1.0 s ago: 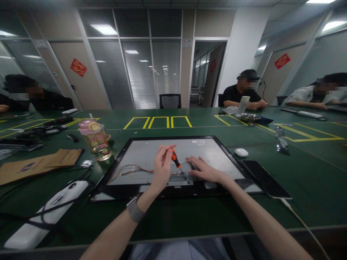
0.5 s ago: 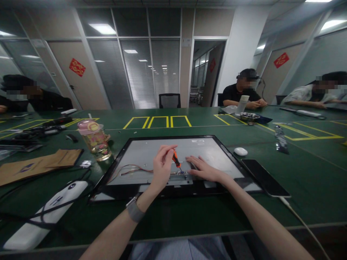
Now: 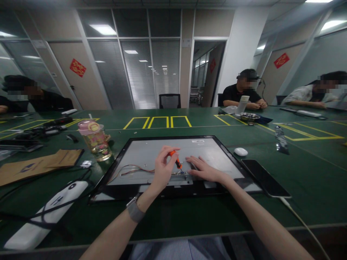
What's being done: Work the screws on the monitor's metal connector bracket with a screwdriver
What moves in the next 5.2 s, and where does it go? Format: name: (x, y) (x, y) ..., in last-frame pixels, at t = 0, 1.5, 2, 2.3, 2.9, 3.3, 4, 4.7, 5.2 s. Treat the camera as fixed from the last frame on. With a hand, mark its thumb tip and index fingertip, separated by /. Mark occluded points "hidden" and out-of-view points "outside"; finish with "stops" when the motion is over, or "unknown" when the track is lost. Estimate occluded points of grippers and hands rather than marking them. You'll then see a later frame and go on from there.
left hand: (177, 153)/(180, 150) (171, 151)/(176, 145) (169, 151)/(176, 146) (176, 153)/(177, 150) (175, 152)/(175, 149) (171, 150)/(177, 148) (173, 150)/(176, 146) (169, 150)/(176, 147) (169, 149)/(174, 145)

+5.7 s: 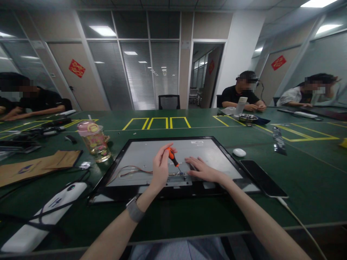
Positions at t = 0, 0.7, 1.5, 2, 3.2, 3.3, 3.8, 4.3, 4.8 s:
orange and black screwdriver: (175, 160) (175, 161) (176, 162) (176, 163) (176, 161) (175, 160) (176, 159) (181, 168) (181, 168)
left hand: (168, 150)/(173, 144) (168, 151)/(177, 150) (176, 154)/(178, 149) (176, 154)/(177, 149) (171, 151)/(176, 148) (168, 151)/(175, 146) (169, 151)/(175, 145) (178, 169)/(185, 159) (186, 171)/(187, 162)

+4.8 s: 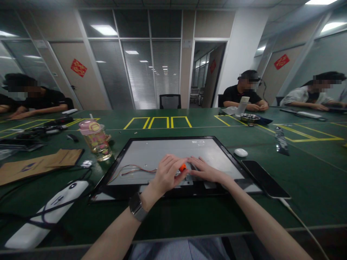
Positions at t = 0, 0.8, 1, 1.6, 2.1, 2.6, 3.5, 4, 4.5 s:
left hand: (187, 171)/(188, 162) (178, 173)/(185, 166) (183, 171)/(182, 164) (186, 159)/(190, 150) (192, 156)/(183, 159) (196, 158)/(188, 159) (199, 163)/(195, 161) (196, 161)/(198, 155) (195, 163)/(199, 157)

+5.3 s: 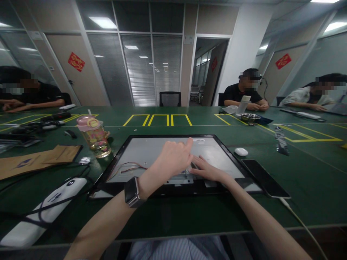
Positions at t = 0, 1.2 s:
left hand: (190, 152)/(189, 144) (193, 153)/(194, 151)

